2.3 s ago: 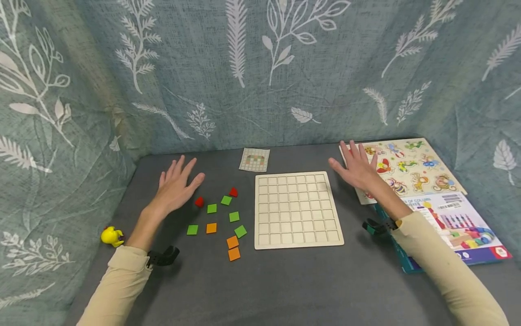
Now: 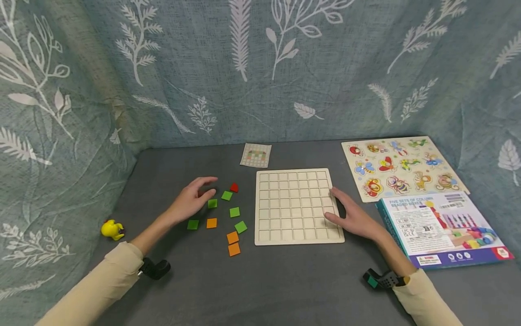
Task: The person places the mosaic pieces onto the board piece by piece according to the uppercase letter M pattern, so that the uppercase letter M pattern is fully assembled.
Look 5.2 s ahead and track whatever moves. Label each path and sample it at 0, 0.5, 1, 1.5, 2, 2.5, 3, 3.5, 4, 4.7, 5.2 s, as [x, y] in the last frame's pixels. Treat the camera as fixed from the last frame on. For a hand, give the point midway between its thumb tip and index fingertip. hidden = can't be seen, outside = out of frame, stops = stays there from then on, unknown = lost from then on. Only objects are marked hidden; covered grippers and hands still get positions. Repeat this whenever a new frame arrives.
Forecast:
red quarter-circle mosaic tile: [234, 188] [234, 188] [234, 188] [234, 188] [235, 188] [235, 189] [235, 187] [234, 187] [239, 178] [245, 176] [250, 179]
left hand: [208, 185] [220, 180] [224, 179] [226, 183] [226, 185] [227, 187] [229, 188] [227, 189] [233, 180] [238, 175] [243, 178]

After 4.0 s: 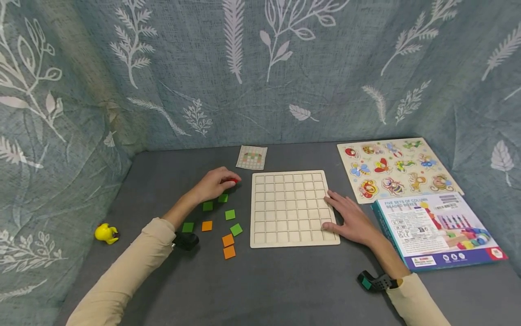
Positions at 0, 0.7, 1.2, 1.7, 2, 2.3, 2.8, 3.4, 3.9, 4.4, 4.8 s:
red quarter-circle mosaic tile: [234, 180] [241, 178] [245, 181] [249, 184] [251, 186] [253, 187] [262, 189] [268, 192] [270, 192] stops
left hand: [228, 182] [234, 177] [239, 180] [241, 181] [243, 185] [245, 186] [253, 187] [259, 190] [262, 190] [264, 194] [264, 195]

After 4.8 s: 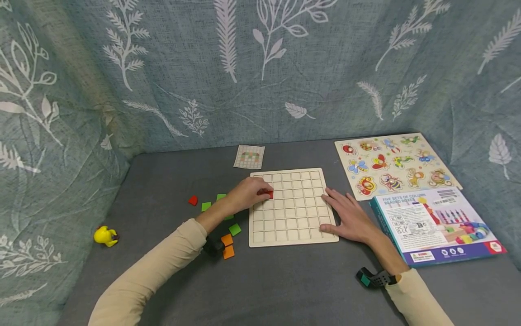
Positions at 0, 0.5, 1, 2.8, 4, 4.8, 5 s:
left hand: [262, 195] [261, 198] [242, 206] [185, 213] [185, 226] [183, 230] [184, 230]

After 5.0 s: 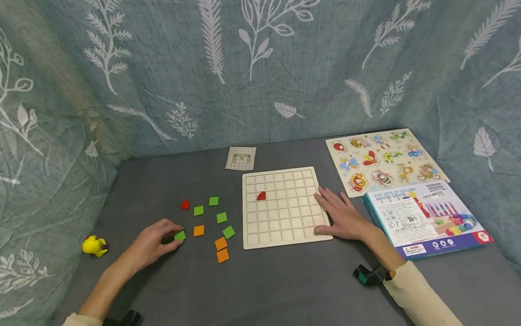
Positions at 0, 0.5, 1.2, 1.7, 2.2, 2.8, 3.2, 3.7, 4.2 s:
green square mosaic tile: [180, 236] [181, 236] [183, 236] [182, 234] [182, 233] [189, 229] [192, 228] [194, 225] [195, 224]
left hand: [176, 235] [178, 235] [180, 235] [179, 234] [179, 233] [184, 229] [187, 228] [189, 226] [190, 224]

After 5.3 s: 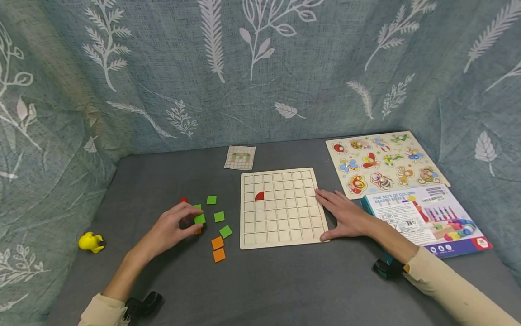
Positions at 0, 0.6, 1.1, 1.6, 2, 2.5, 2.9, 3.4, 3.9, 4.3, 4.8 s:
green square mosaic tile: [199, 219] [204, 215] [209, 213] [216, 210] [221, 207] [221, 206] [219, 206] [223, 205] [231, 203] [246, 201] [253, 202]
left hand: [195, 218] [199, 215] [203, 213] [209, 210] [214, 208] [215, 207] [213, 207] [217, 206] [225, 204] [239, 203] [246, 203]

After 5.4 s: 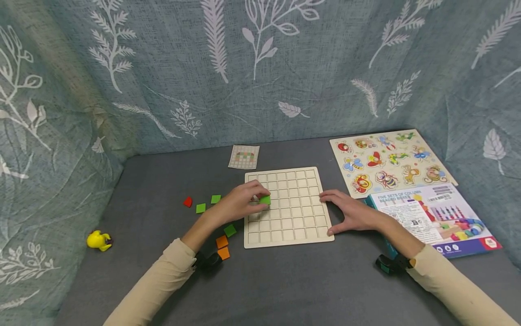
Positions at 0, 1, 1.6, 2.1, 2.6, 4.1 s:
green square mosaic tile: [265, 200] [274, 194] stops
left hand: [258, 201] [268, 194] [267, 194] [266, 194] [264, 195] [219, 218]

